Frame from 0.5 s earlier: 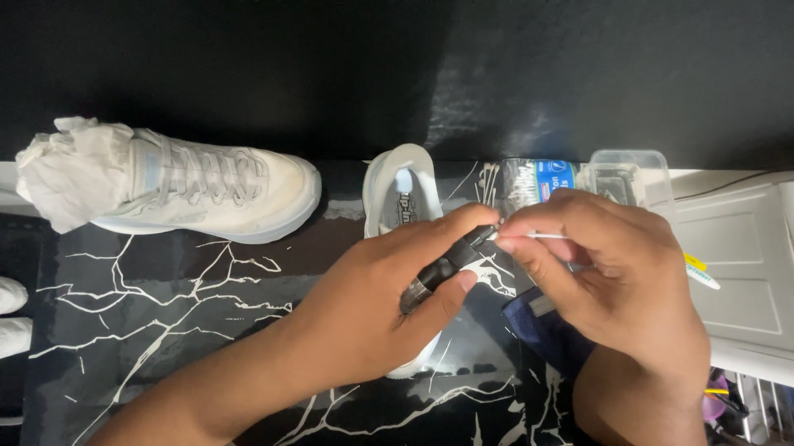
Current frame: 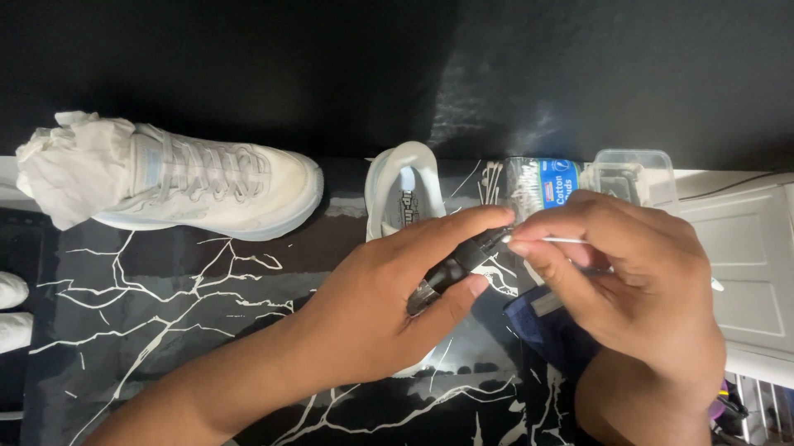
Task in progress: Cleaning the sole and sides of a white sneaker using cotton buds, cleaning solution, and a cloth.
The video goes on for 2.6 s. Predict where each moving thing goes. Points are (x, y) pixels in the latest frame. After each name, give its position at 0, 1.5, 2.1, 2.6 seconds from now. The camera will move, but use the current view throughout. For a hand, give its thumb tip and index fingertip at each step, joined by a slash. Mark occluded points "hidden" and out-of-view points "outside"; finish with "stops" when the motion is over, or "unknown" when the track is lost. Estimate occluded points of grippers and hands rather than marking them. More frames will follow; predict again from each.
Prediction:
small black spray bottle: (454, 268) (263, 296) stops
white cotton bud: (550, 240) hidden (462, 216) (468, 210)
white sneaker without paper stuffing: (407, 225) (407, 225) (407, 225) (409, 251)
left hand: (481, 286)/(506, 215) (313, 294)/(272, 273) (343, 419)/(331, 393) (425, 380)/(406, 340)

